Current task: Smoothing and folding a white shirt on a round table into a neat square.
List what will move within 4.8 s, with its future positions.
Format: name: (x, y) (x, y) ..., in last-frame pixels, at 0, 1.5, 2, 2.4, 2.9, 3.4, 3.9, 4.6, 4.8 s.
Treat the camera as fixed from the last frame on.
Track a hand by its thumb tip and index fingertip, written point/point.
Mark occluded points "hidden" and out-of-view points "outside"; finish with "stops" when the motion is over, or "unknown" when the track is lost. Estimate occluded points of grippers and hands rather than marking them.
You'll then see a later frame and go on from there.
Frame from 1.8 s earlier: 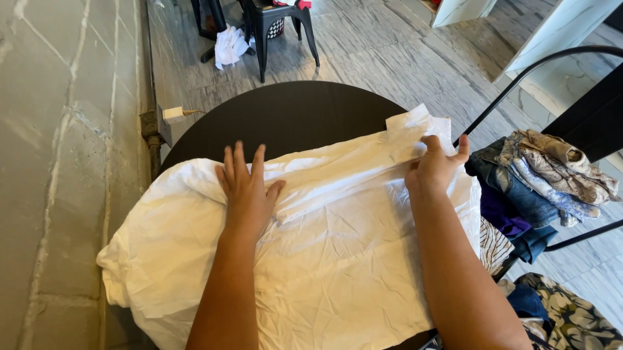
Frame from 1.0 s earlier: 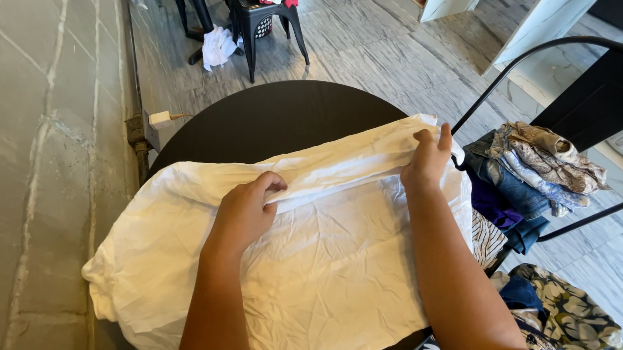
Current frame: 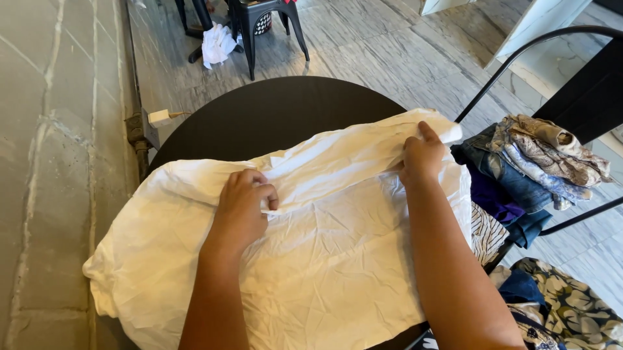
white shirt: (297, 235) (282, 242) (286, 260) (291, 253) (294, 241) (290, 241) stops
left hand: (262, 217)/(268, 213) (207, 161)/(206, 179) (190, 176)/(164, 162) (263, 183)/(260, 169) (286, 185)/(265, 164) (283, 183)/(261, 162) (267, 185)/(250, 162) (253, 185)/(240, 163) (240, 182)/(227, 160)
right hand: (408, 143)/(425, 121) (277, 198)/(279, 178) (251, 233)/(251, 228) (273, 223)/(283, 226) (303, 171)/(308, 146) (351, 150)/(357, 133) (308, 155)/(308, 132) (274, 183)/(261, 158) (283, 168)/(278, 143)

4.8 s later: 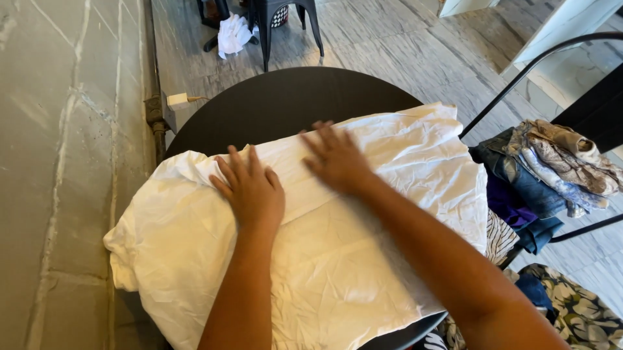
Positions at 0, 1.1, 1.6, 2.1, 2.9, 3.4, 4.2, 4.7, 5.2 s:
white shirt: (307, 231) (294, 243) (294, 241) (295, 237) (294, 240) (307, 237) (322, 235) (313, 236) (314, 238)
left hand: (265, 172)/(252, 150) (192, 167)/(200, 168) (200, 169)/(194, 160) (183, 184)/(156, 151) (166, 177)/(135, 165) (302, 179)/(297, 163) (309, 212)/(302, 201) (279, 206)/(287, 187) (304, 208)/(292, 206)
right hand: (306, 162)/(302, 137) (301, 214)/(301, 211) (302, 214)/(301, 211) (303, 214)/(297, 212) (299, 217)/(294, 214) (310, 180)/(306, 167) (387, 168)/(379, 146) (408, 149)/(402, 142) (403, 152)/(408, 145)

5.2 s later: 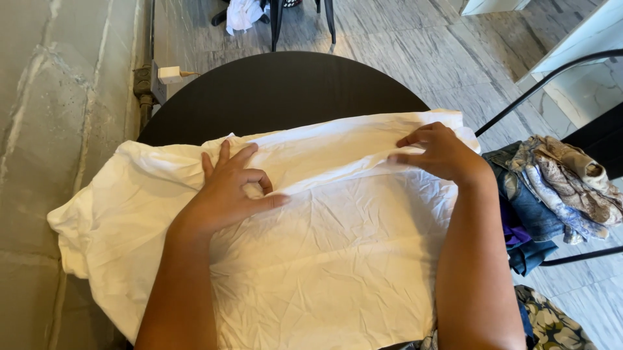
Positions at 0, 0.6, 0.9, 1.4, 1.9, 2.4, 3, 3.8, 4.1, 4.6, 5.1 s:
white shirt: (287, 233) (275, 235) (270, 232) (249, 240) (260, 246) (296, 232) (290, 198) (284, 192) (283, 191) (284, 198) (288, 202)
left hand: (278, 201)/(267, 197) (245, 153)/(239, 142) (175, 140)/(189, 161) (220, 156)/(206, 150) (206, 146)/(205, 135) (306, 185)/(284, 153) (312, 152)/(280, 112) (269, 136)/(235, 117) (258, 136)/(232, 118) (249, 139)/(234, 119) (263, 142)/(254, 132)
right hand: (394, 153)/(402, 147) (291, 170)/(290, 143) (302, 160)/(297, 146) (248, 204)/(251, 198) (246, 216)/(251, 214) (322, 165)/(334, 137) (353, 120)/(365, 98) (352, 118)/(360, 97) (352, 120)/(360, 99) (268, 146)/(267, 122) (345, 133)/(340, 120)

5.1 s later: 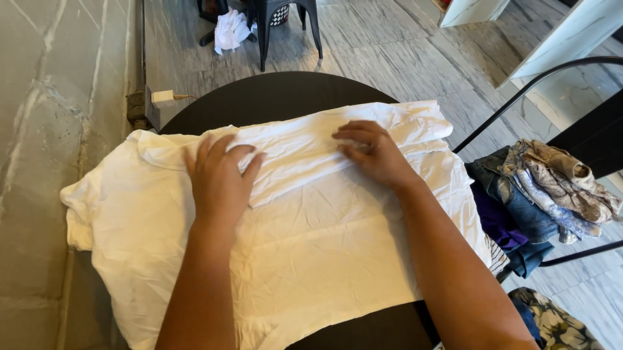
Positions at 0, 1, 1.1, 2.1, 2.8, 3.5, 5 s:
white shirt: (290, 219) (292, 220) (292, 219) (292, 216) (284, 213) (277, 220) (288, 221)
left hand: (262, 161)/(252, 151) (279, 182)/(270, 160) (268, 169)/(265, 159) (276, 162)/(274, 137) (268, 161)/(226, 140) (165, 146)/(168, 160) (292, 166)/(279, 143)
right hand: (341, 147)/(336, 135) (327, 145)/(326, 142) (327, 148)/(324, 143) (294, 164)/(284, 147) (355, 127)/(368, 107) (275, 184)/(264, 161) (318, 153)/(313, 132)

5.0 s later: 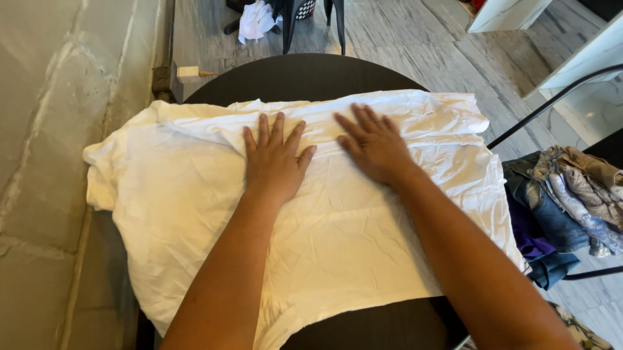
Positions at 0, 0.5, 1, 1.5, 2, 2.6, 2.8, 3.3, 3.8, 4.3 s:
white shirt: (304, 204) (302, 196) (305, 203) (314, 200) (319, 179) (315, 163) (328, 165) (326, 165) (322, 172) (318, 181)
left hand: (314, 146)/(302, 122) (307, 145)/(297, 124) (323, 322)/(319, 263) (202, 303)/(218, 279) (227, 158)/(225, 164) (348, 158)/(352, 131) (353, 169)/(348, 137) (321, 162)/(302, 127) (316, 154)/(301, 133) (297, 168)/(286, 146)
right hand: (341, 135)/(338, 114) (409, 126)/(405, 110) (349, 320)/(326, 267) (457, 239)/(438, 234) (464, 170)/(461, 156) (435, 142)/(436, 131) (438, 135)/(443, 129) (360, 151)/(353, 120) (422, 153)/(429, 128) (430, 163)/(437, 141)

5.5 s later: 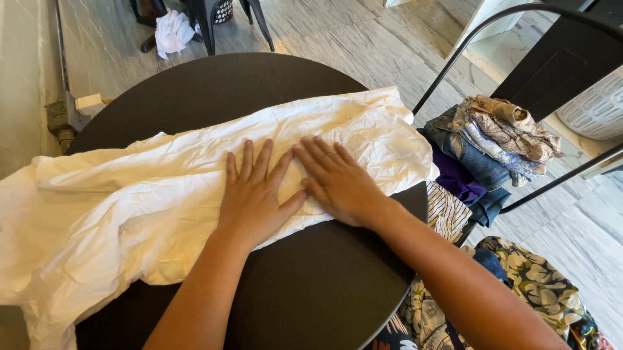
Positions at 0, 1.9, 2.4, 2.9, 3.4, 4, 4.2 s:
white shirt: (219, 185) (202, 194) (236, 190) (222, 190) (220, 192) (219, 192) (206, 192)
left hand: (307, 194)/(291, 153) (285, 179)/(285, 155) (215, 167)/(225, 139) (202, 191)/(196, 171) (203, 189)/(199, 168) (188, 188)/(188, 170) (265, 190)/(263, 161)
right hand: (303, 183)/(294, 149) outside (286, 176)/(281, 146) (343, 137)/(341, 114) (257, 179)/(248, 153) (353, 131)/(355, 110) (357, 133)/(362, 110)

